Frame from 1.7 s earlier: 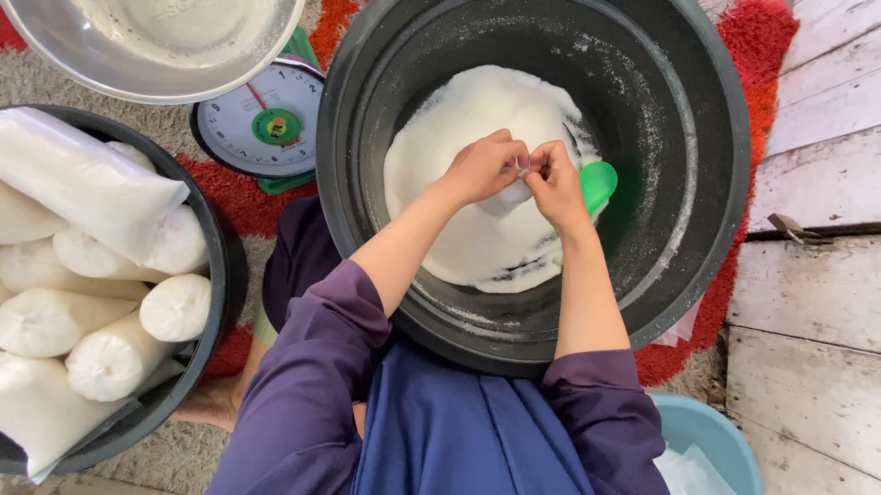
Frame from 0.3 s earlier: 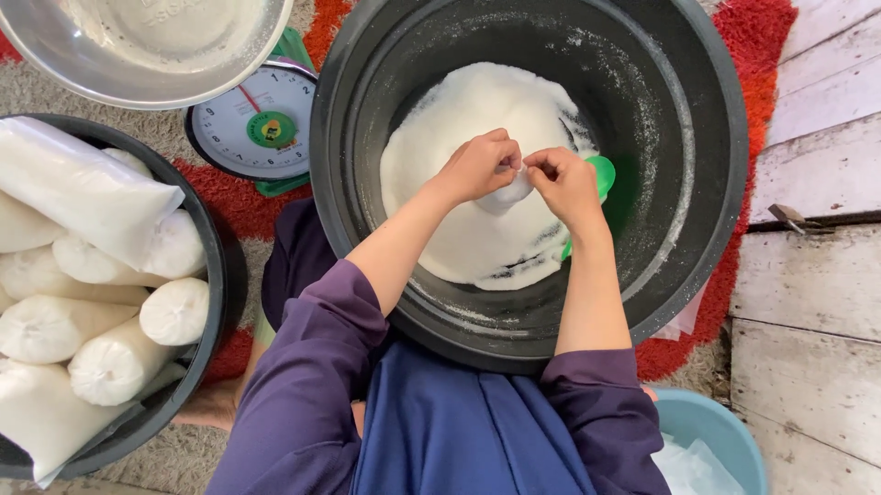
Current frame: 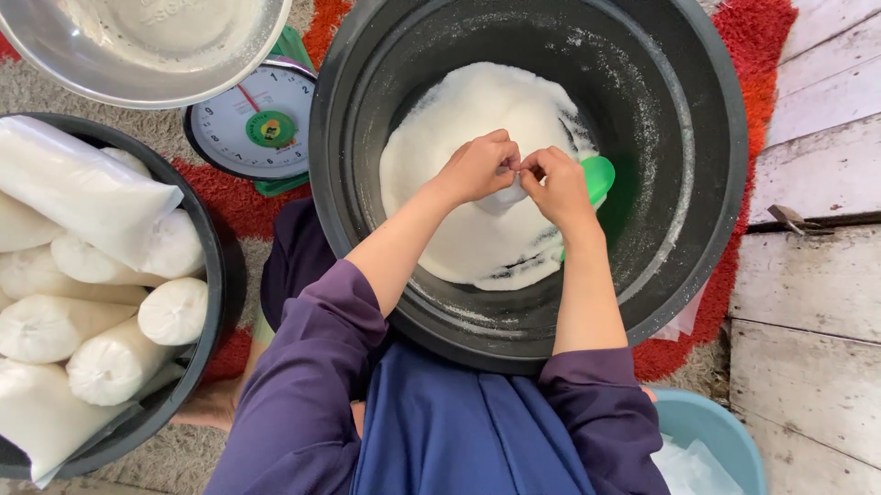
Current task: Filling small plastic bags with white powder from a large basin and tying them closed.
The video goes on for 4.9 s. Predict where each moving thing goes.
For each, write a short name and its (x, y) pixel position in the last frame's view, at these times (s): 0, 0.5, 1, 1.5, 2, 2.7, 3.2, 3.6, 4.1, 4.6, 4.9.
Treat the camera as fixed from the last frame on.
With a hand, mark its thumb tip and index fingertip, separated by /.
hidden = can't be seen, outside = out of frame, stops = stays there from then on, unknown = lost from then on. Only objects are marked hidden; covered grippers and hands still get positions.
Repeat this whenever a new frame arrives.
clear plastic bag of white powder: (504, 194) (504, 194) (508, 188) (502, 193) (500, 190) (502, 190) (506, 179) stops
left hand: (508, 178)/(507, 174) (513, 186)/(511, 171) (506, 181)/(511, 162) (497, 178)/(525, 151) (499, 168)/(509, 165) (509, 171)/(507, 167) (512, 160)/(516, 155) (517, 150)/(520, 143) (518, 142)/(510, 145) (518, 152)/(510, 137) (521, 163)/(515, 132)
right hand: (524, 175)/(524, 172) (527, 178)/(524, 166) (541, 165)/(535, 166) (519, 188)/(525, 179) (513, 195)/(523, 169) (520, 184)/(522, 173) (535, 173)/(536, 155) (543, 167)/(543, 164) (539, 162)/(542, 162) (544, 160)/(548, 168) (549, 158)/(552, 162)

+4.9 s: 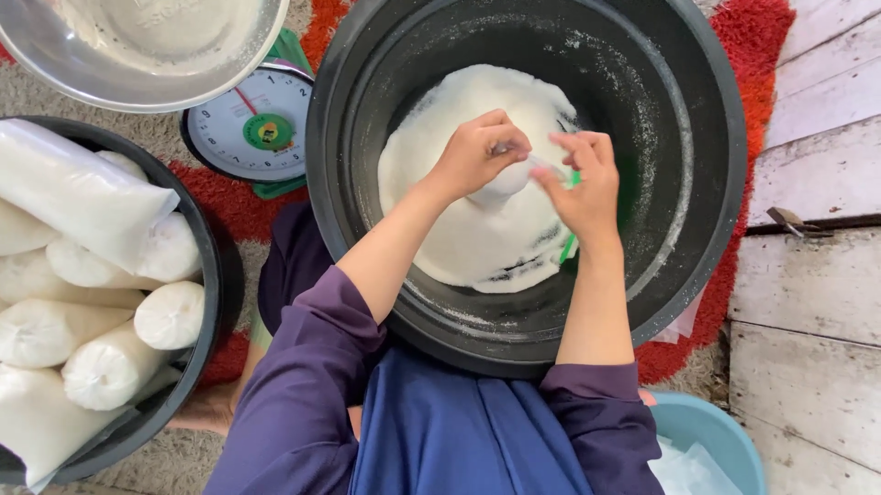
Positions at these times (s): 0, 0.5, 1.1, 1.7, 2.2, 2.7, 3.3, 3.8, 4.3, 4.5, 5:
left hand: (519, 163)/(512, 133) (514, 139)/(512, 136) (546, 183)/(541, 148) (518, 158)/(508, 121) (527, 164)/(523, 141) (528, 161)/(511, 150) (509, 128)/(505, 119) (545, 175)/(542, 100) (522, 165)/(519, 161) (524, 149)/(524, 149) (518, 161)/(511, 153)
right hand: (546, 158)/(550, 163) (552, 151)/(548, 152) (563, 146)/(557, 152) (547, 146)/(551, 142) (559, 164)/(553, 151) (571, 157)/(547, 148) (535, 171)/(539, 172) (533, 169)/(542, 175) (536, 169)/(543, 173) (541, 166)/(546, 170) (529, 153)/(537, 159)

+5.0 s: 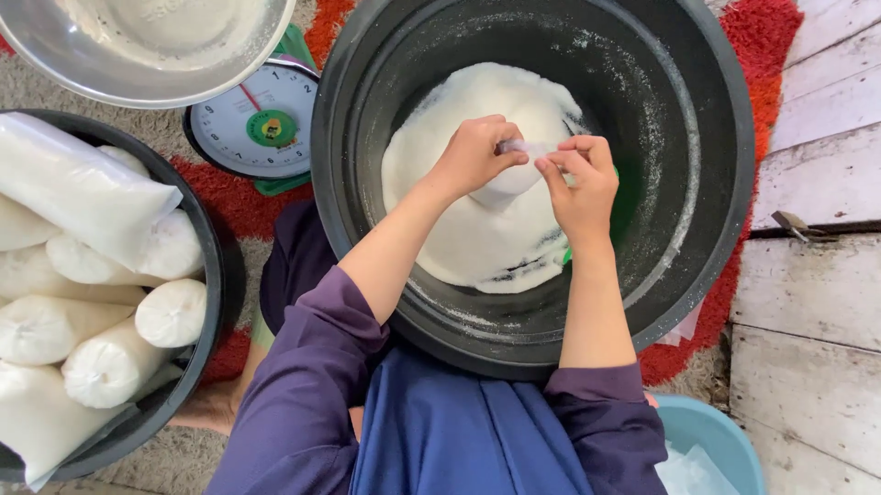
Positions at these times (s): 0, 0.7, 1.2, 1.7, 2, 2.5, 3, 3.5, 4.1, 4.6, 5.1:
clear plastic bag of white powder: (511, 177) (512, 177) (516, 174) (518, 171) (519, 172) (522, 166) (512, 166) (530, 141) (557, 145) (602, 146) (612, 146)
left hand: (525, 161)/(518, 153) (522, 164)/(525, 137) (519, 159)/(521, 136) (520, 158)/(519, 136) (520, 160)/(523, 138) (507, 162)/(518, 145) (520, 121)/(535, 147) (472, 96)/(483, 115) (496, 100)/(515, 126) (530, 122)/(540, 111) (529, 115)/(542, 109)
right hand: (536, 154)/(545, 160) (566, 145)/(587, 120) (537, 170)/(562, 143) (559, 156)/(562, 163) (548, 170)/(568, 150) (559, 164)/(567, 163) (608, 141)/(631, 114) (609, 140)/(651, 106) (623, 131)/(578, 147) (662, 145)/(637, 142) (680, 148)/(661, 142)

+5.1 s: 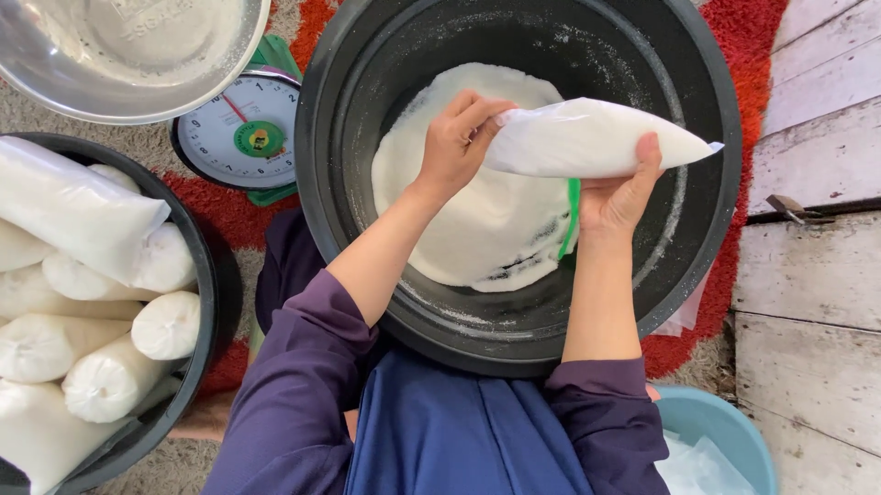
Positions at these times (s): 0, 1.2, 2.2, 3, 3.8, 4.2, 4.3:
clear plastic bag of white powder: (589, 139) (594, 141) (601, 144) (602, 142) (609, 143) stops
left hand: (503, 113)/(515, 106) (503, 119)/(518, 101) (512, 127)/(523, 111) stops
right hand: (657, 137)/(640, 132) (650, 144)/(666, 129) (660, 131)/(673, 134) (662, 133)/(678, 133) (672, 130)/(688, 131) stops

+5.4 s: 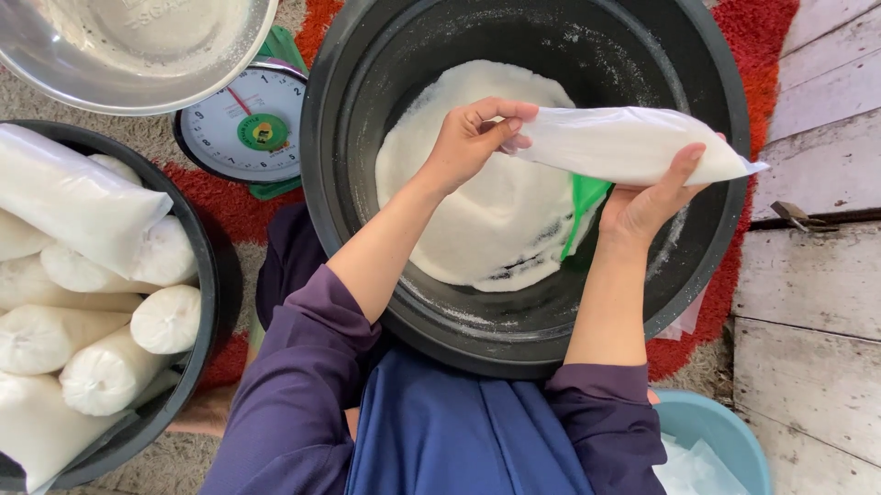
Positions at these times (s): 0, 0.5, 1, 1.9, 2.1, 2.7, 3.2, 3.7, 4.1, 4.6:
left hand: (517, 121)/(530, 110) (517, 120)/(529, 111) (520, 125)/(533, 115) (521, 135)/(536, 125) (520, 136)/(535, 126) (519, 131)/(532, 124) (517, 137)/(532, 130) (514, 140)/(530, 131) (512, 139)/(528, 131) (507, 142)/(524, 137)
right hand: (704, 141)/(713, 132) (710, 146)/(716, 133) (720, 148)/(721, 125) (726, 169)/(722, 128) (730, 170)/(722, 126) (732, 176)/(720, 128) (732, 176)/(721, 126) (729, 176)/(719, 125) (729, 175)/(719, 124) (714, 173)/(704, 124)

